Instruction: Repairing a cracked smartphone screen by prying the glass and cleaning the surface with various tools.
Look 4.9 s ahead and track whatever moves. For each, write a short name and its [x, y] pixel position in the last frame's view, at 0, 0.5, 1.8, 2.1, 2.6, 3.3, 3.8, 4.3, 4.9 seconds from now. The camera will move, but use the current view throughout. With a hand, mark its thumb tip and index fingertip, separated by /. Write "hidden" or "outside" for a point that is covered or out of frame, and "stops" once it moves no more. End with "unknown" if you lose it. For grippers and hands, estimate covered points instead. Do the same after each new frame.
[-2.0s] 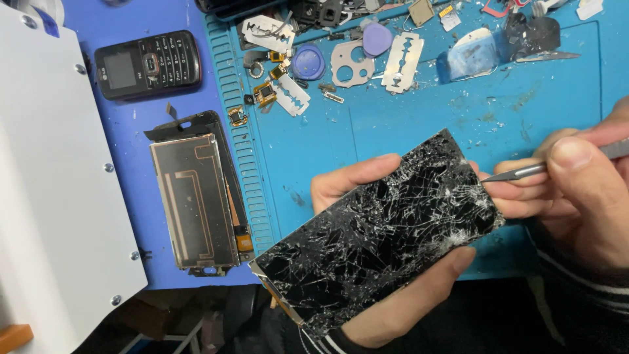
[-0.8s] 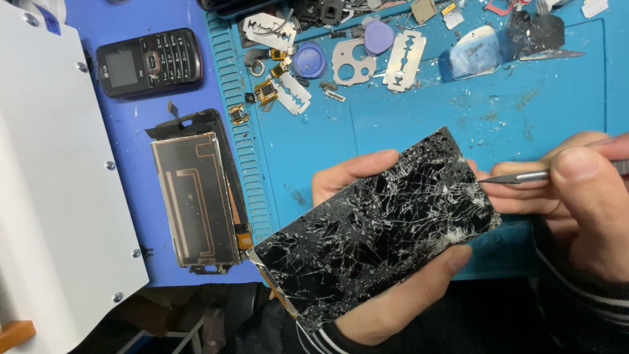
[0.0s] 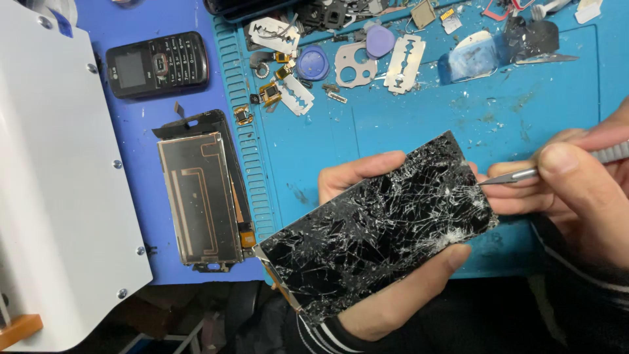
cracked smartphone screen: [378, 230] [383, 233] [382, 241] [386, 236] [370, 186] [369, 172] [372, 179] [366, 202] [369, 256]
metal scalpel: [560, 166] [563, 163] [563, 165] [575, 163] [604, 131] [593, 123] [621, 125] [596, 132] [598, 175]
left hand: [461, 254]/[395, 162] [463, 258]/[401, 161] [462, 257]/[398, 173] [470, 269]/[441, 175] [384, 175]/[378, 125] [368, 137]/[395, 111] [379, 155]/[397, 119] [413, 227]/[383, 146] [464, 290]/[381, 172]
right hand: [564, 156]/[552, 132] [569, 152]/[573, 126] [568, 156]/[559, 141] [588, 149]/[602, 130] [563, 132]/[578, 123] [526, 140]/[544, 121] [563, 132]/[591, 107] [529, 150]/[552, 132] [579, 175]/[620, 137]

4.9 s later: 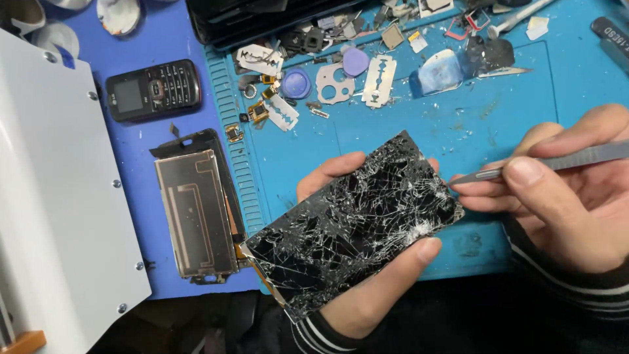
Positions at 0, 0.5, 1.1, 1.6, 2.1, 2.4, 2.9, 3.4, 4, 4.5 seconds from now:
metal scalpel: [544, 165] [533, 180] [534, 183] [533, 185] [534, 182] [534, 182] [533, 182] [535, 186] [544, 176] [538, 185]
left hand: [430, 249]/[362, 159] [436, 252]/[370, 166] [431, 244]/[366, 159] [428, 248]/[368, 160] [429, 248]/[372, 160] [430, 251]/[374, 160] stops
right hand: [529, 167]/[555, 134] [540, 177]/[549, 139] [541, 180]/[547, 143] [539, 184]/[547, 147] [542, 182]/[546, 143] [540, 183]/[547, 143] [535, 186]/[548, 149] [540, 187]/[552, 150] [561, 175]/[559, 148] [547, 182]/[546, 156]

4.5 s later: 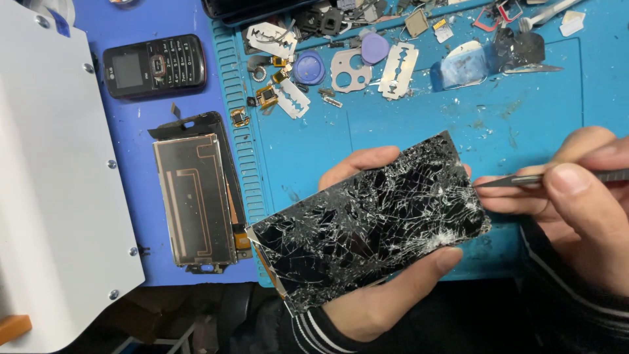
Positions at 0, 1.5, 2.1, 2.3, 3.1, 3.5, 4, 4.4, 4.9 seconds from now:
cracked smartphone screen: [371, 223] [367, 229] [369, 236] [370, 240] [373, 245] [371, 243] [377, 254] [371, 239] [376, 240]
metal scalpel: [558, 178] [553, 172] [558, 170] [559, 170] [561, 168] [561, 171] [564, 170] [563, 169] [565, 163]
left hand: [450, 259]/[390, 153] [446, 262]/[389, 160] [448, 261]/[390, 170] [450, 261]/[392, 172] [455, 263]/[390, 175] [449, 260]/[388, 176] [451, 260]/[394, 192] [449, 265]/[388, 171] [453, 268]/[394, 173]
right hand: [570, 175]/[570, 146] [552, 173]/[567, 140] [556, 165]/[579, 135] [558, 166]/[580, 135] [562, 159]/[583, 137] [561, 164]/[581, 141] [562, 166]/[587, 139] [567, 162]/[592, 137] [574, 154]/[561, 143]

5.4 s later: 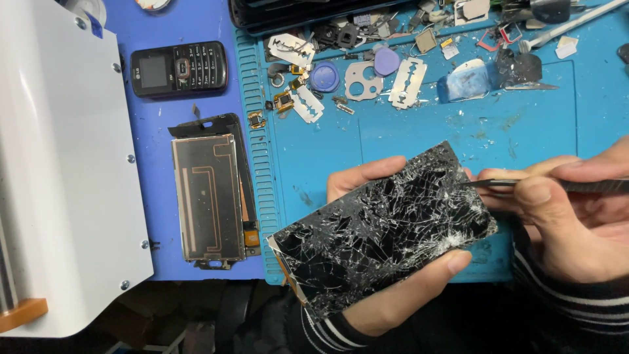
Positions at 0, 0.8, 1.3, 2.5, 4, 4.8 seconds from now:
cracked smartphone screen: [383, 230] [383, 219] [381, 217] [382, 222] [387, 236] [380, 223]
metal scalpel: [553, 186] [555, 186] [551, 188] [552, 180] [547, 185] [557, 167]
left hand: [457, 265]/[400, 165] [457, 253]/[399, 152] [455, 250]/[401, 149] [452, 256]/[408, 173] [460, 255]/[408, 173] [452, 260]/[397, 161]
right hand: [544, 184]/[574, 158] [558, 185]/[578, 156] [551, 187]/[574, 159] [558, 175]/[573, 153] [552, 178]/[573, 159] [591, 164]/[568, 146]

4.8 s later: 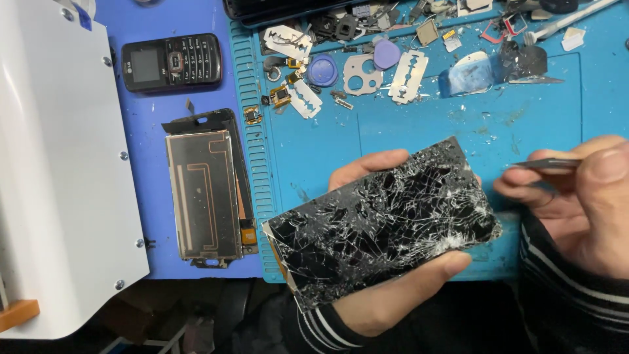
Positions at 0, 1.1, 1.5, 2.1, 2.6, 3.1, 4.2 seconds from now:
cracked smartphone screen: [383, 223] [381, 212] [378, 178] [376, 177] [377, 179] [373, 176] [370, 164]
metal scalpel: [570, 163] [559, 189] [555, 187] [551, 184] [549, 184] [546, 189] [556, 176]
left hand: [458, 263]/[401, 158] [452, 258]/[418, 165] [436, 242]/[435, 234] [428, 243]/[429, 239] [429, 245]/[433, 257] [420, 240]/[424, 246] [423, 236]/[426, 225]
right hand: [607, 160]/[582, 141] [573, 184]/[582, 153] [560, 181]/[584, 155] [553, 180]/[571, 145] [551, 178]/[570, 145] [544, 185]/[571, 153] [552, 174]/[589, 145]

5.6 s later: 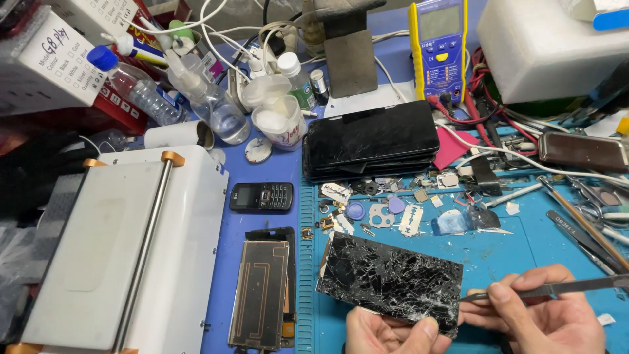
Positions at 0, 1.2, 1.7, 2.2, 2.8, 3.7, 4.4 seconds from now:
metal scalpel: [548, 289] [529, 314] [533, 327] [523, 320] [528, 326] stops
left hand: [426, 325]/[397, 306] [429, 339]/[430, 325] [433, 339]/[436, 346] [433, 339]/[437, 337] [433, 336]/[431, 349] [432, 337]/[437, 342] [433, 333]/[433, 336]
right hand: [501, 296]/[521, 287] [543, 322]/[526, 310] [541, 316]/[535, 319] [531, 311]/[530, 318] [526, 318]/[536, 305] [527, 320]/[537, 301] [523, 321]/[532, 300]

